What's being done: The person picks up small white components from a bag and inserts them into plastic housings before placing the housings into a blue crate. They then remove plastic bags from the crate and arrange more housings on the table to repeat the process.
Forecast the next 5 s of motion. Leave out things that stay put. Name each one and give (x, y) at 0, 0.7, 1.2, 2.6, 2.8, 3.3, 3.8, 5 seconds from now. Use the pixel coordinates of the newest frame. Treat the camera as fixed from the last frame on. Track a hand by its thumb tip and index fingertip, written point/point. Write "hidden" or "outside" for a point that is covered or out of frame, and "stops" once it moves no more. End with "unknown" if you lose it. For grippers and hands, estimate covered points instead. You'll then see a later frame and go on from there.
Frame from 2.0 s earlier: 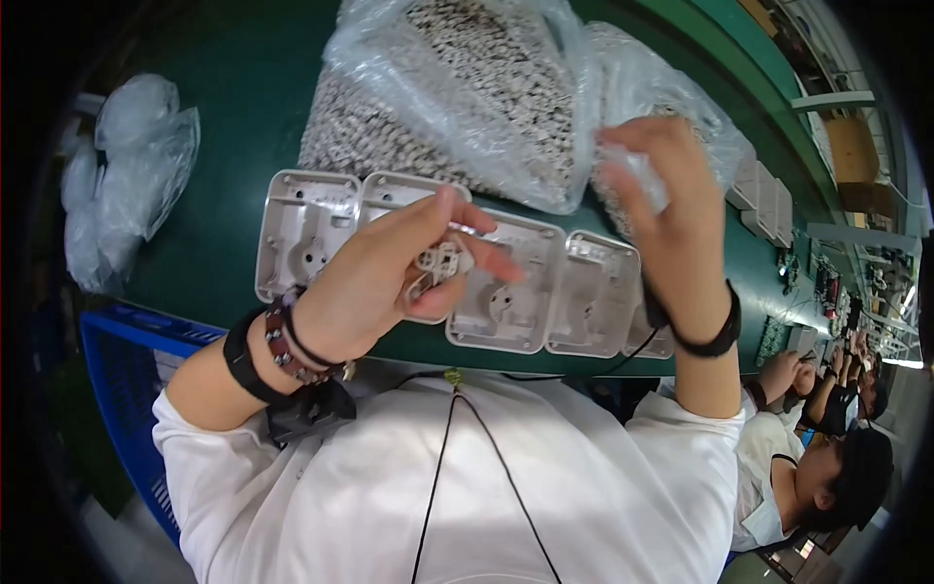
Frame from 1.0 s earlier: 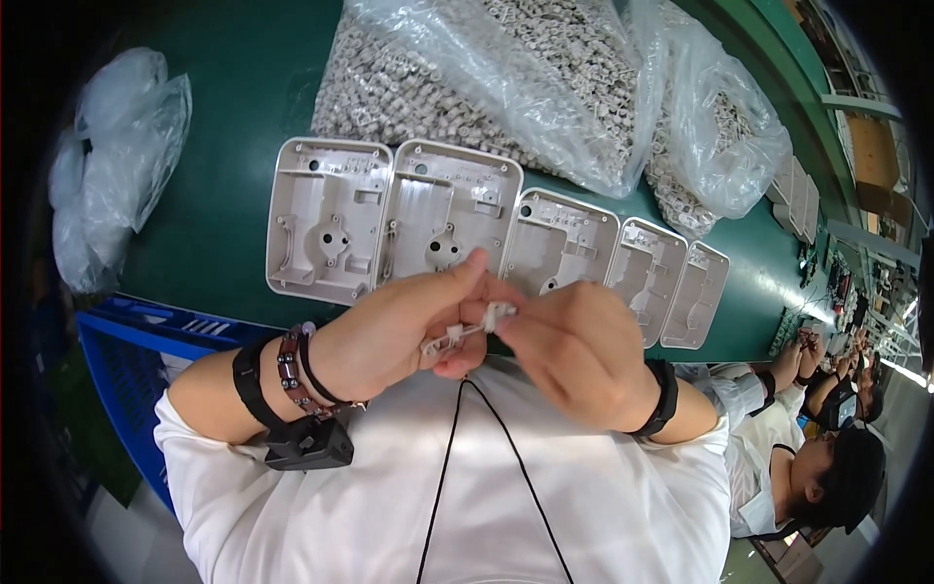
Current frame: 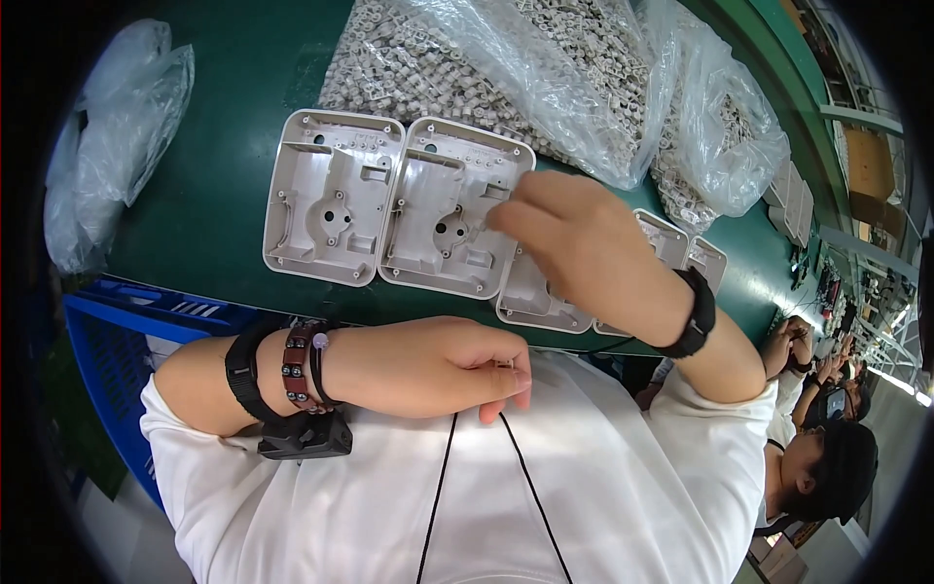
small white plastic clips: (461, 303) (475, 291) (534, 303) (520, 294) (507, 292) (499, 282) (499, 275) (534, 354)
small white plastic clip: hidden hidden hidden (622, 97) (634, 83) (649, 58) (590, 142) (546, 358)
left hand: (527, 386)/(516, 417) (466, 178)/(561, 254) (523, 282)/(540, 309) (510, 294)/(495, 320) (500, 292)/(486, 313) (490, 281)/(483, 301) (488, 270)/(479, 293) (538, 361)/(514, 350)
right hand: (532, 241)/(515, 226) (496, 257)/(492, 245) (766, 140)/(774, 135) (630, 104)/(635, 88) (640, 90)/(647, 71) (649, 73)/(653, 56) (622, 196)/(592, 152) (520, 381)/(537, 347)

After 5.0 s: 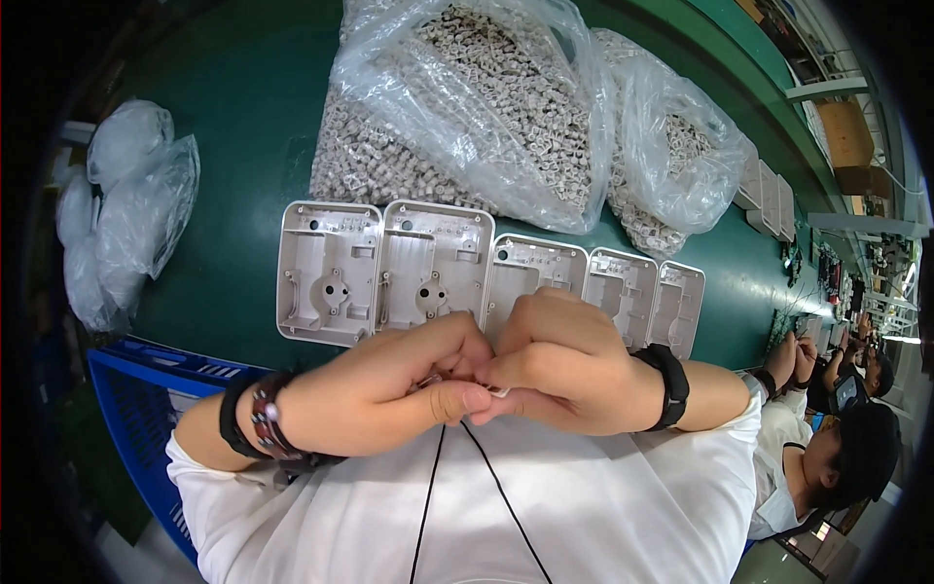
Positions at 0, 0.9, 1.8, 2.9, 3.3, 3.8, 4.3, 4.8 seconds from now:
small white plastic clips: (489, 388) hidden hidden (377, 283) (395, 224) hidden hidden hidden
left hand: (487, 392)/(474, 387) (390, 326)/(397, 309) (435, 362)/(477, 339) (363, 182)/(442, 237) (399, 243)/(402, 236) (399, 310)/(387, 294) (389, 342)/(369, 315) (351, 229)/(353, 213)
right hand: (484, 413)/(488, 382) (446, 240)/(443, 230) (532, 263)/(526, 256) (423, 284)/(396, 261) (434, 238)/(421, 211) (429, 224)/(421, 210) (426, 250)/(420, 242) (405, 201)/(377, 201)

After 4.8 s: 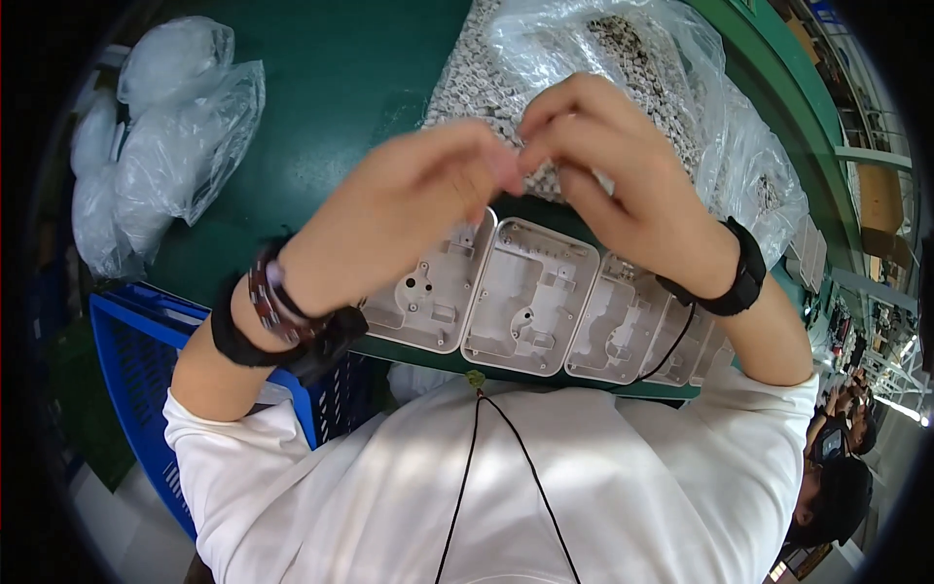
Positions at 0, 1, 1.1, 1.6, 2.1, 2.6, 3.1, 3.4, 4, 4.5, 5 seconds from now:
white plastic housing: (426, 283) (426, 283) (426, 283) (426, 283) (426, 283) (426, 283) (426, 283) (426, 283) (426, 283) (403, 266) (390, 258)
white plastic housing: (528, 298) (528, 298) (528, 298) (528, 298) (528, 298) (528, 298) (528, 298) (528, 298) (528, 298) (522, 296) (497, 283)
white plastic housing: (617, 321) (617, 321) (617, 321) (617, 321) (617, 321) (617, 321) (617, 321) (617, 321) (617, 321) (617, 321) (660, 339)
white plastic housing: (676, 342) (676, 342) (676, 342) (676, 342) (676, 342) (676, 342) (676, 342) (676, 342) (676, 342) (676, 342) (702, 332)
white plastic housing: (711, 353) (711, 353) (711, 353) (711, 353) (711, 353) (711, 353) (711, 353) (711, 353) (711, 353) (737, 339) (744, 366)
small white plastic clips: hidden (473, 179) (479, 185) (523, 198) (499, 134) (405, 192) (417, 209) (423, 216) (423, 216) hidden hidden
left hand: (500, 220)/(497, 200) (481, 195)/(506, 169) (485, 205)/(517, 161) (510, 204)/(522, 135) (484, 129)/(507, 114) (383, 223)/(386, 167) (384, 249)/(387, 189) (383, 250)/(376, 205) (393, 250)/(407, 206) (343, 198)/(321, 195) (368, 214)/(322, 251)
right hand: (557, 203)/(533, 196) (561, 247)/(535, 231) (559, 227)/(533, 198) (533, 206)/(531, 174) (507, 147)/(515, 119) (431, 191)/(431, 185) (433, 217)/(429, 211) (501, 270)/(455, 245) (676, 401)/(682, 367) (701, 361)/(724, 339) (632, 340)/(684, 309)

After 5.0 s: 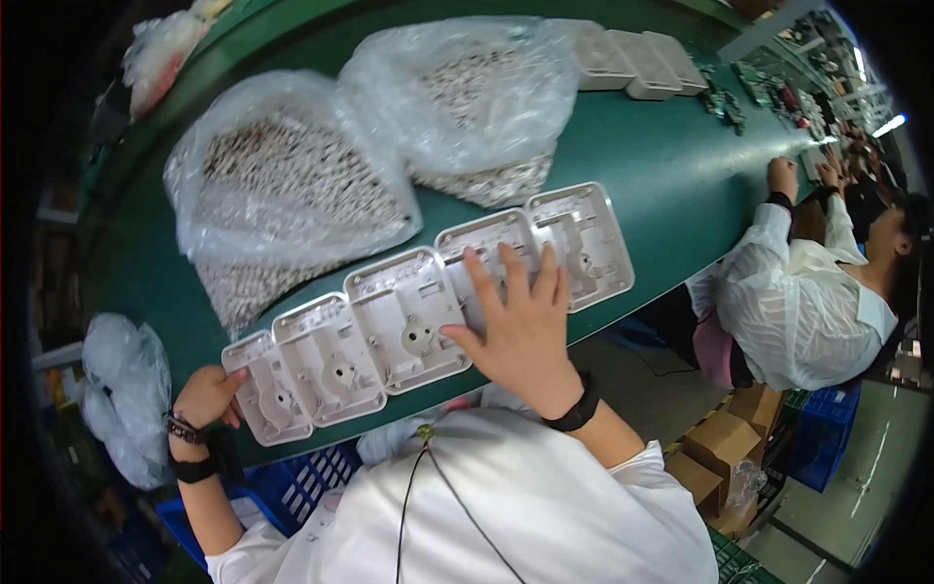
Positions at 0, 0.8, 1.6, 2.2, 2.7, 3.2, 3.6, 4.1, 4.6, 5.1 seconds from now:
white plastic housing: (267, 388) (502, 298) (558, 269) (588, 251) (652, 231) hidden hidden hidden hidden hidden
white plastic housing: (328, 359) (585, 261) (631, 233) (651, 227) (702, 215) hidden hidden hidden hidden hidden
white plastic housing: (409, 318) (628, 156) (628, 127) (628, 127) (628, 127) hidden hidden hidden hidden hidden
white plastic housing: (489, 263) (669, 139) (673, 121) (673, 121) (673, 121) hidden hidden hidden hidden hidden
white plastic housing: (584, 245) (708, 138) (705, 118) (705, 118) (705, 118) hidden hidden hidden hidden hidden
left hand: (241, 371)/(236, 409) (474, 303)/(467, 308) (536, 305)/(525, 293) (545, 321)/(544, 306) (489, 329)/(492, 316) (443, 328)/(437, 315) (325, 474)/(321, 453) (261, 525)/(254, 525) (223, 480)/(219, 488) (232, 488)/(228, 490)
right hand: (460, 320)/(478, 253) (651, 161)/(656, 123) (606, 270)/(610, 238) (634, 255)/(634, 227) (691, 235)/(694, 213) (663, 113)/(662, 98) (607, 44)/(602, 14) (362, 440)/(306, 425) (377, 415)/(344, 414) (371, 426)/(336, 418)

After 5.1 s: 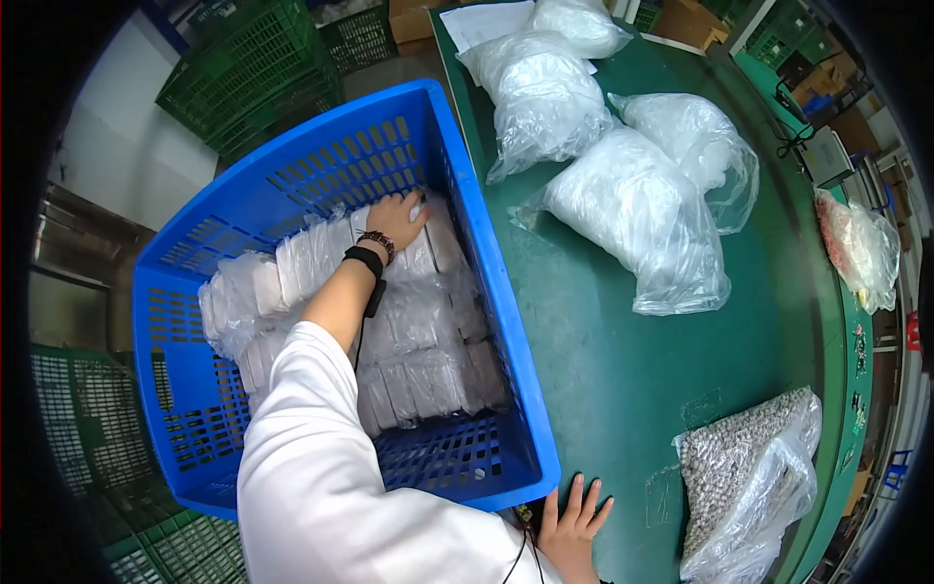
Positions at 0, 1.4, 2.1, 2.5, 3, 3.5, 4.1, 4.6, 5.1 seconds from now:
bunch of empty clear plastic bags: hidden (382, 366) (381, 351) (364, 303) (361, 323) (414, 250) (375, 276) (367, 325) (386, 314)
left hand: (428, 212)/(421, 197) (364, 227)/(361, 207) (378, 219)/(374, 210) (334, 209)/(334, 217) (330, 246)/(356, 243) (333, 244)/(326, 227) (262, 209)/(265, 217) (275, 229)/(279, 209) (292, 303)/(290, 297)
right hand: (540, 515)/(556, 487) (333, 414)/(329, 406) (350, 393)/(344, 385) (391, 326)/(388, 317) (342, 305)/(345, 254) (416, 248)/(410, 220) (372, 272)/(370, 249) (358, 326)/(348, 297) unknown

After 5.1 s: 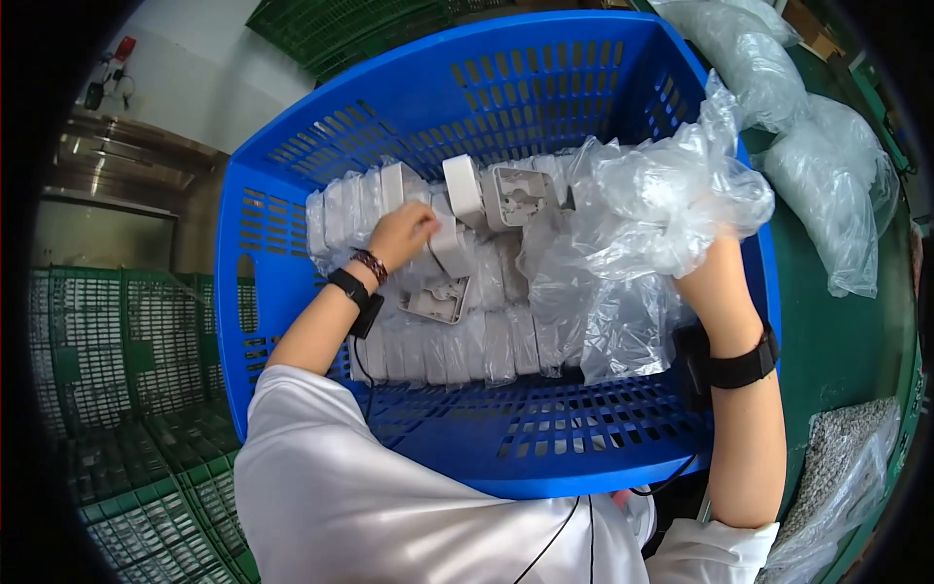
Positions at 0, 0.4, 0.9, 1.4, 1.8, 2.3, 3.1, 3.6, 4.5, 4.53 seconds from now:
bunch of empty clear plastic bags: (635, 234) (640, 229) (649, 228) (644, 221) (634, 219) (595, 217) (663, 214) (673, 215) (645, 184) (647, 182)
clear plastic bag: (397, 193) (401, 196) (418, 182) (404, 213) (398, 213) (367, 170) (531, 164) hidden hidden hidden
left hand: (432, 220)/(427, 214) (424, 190)/(418, 178) (411, 146)/(407, 152) (399, 183)/(396, 171) (409, 186)/(404, 179) (338, 133)/(341, 136) (440, 118)/(446, 122) (349, 195)/(339, 182) (344, 183)/(338, 185) (342, 182)/(337, 185)

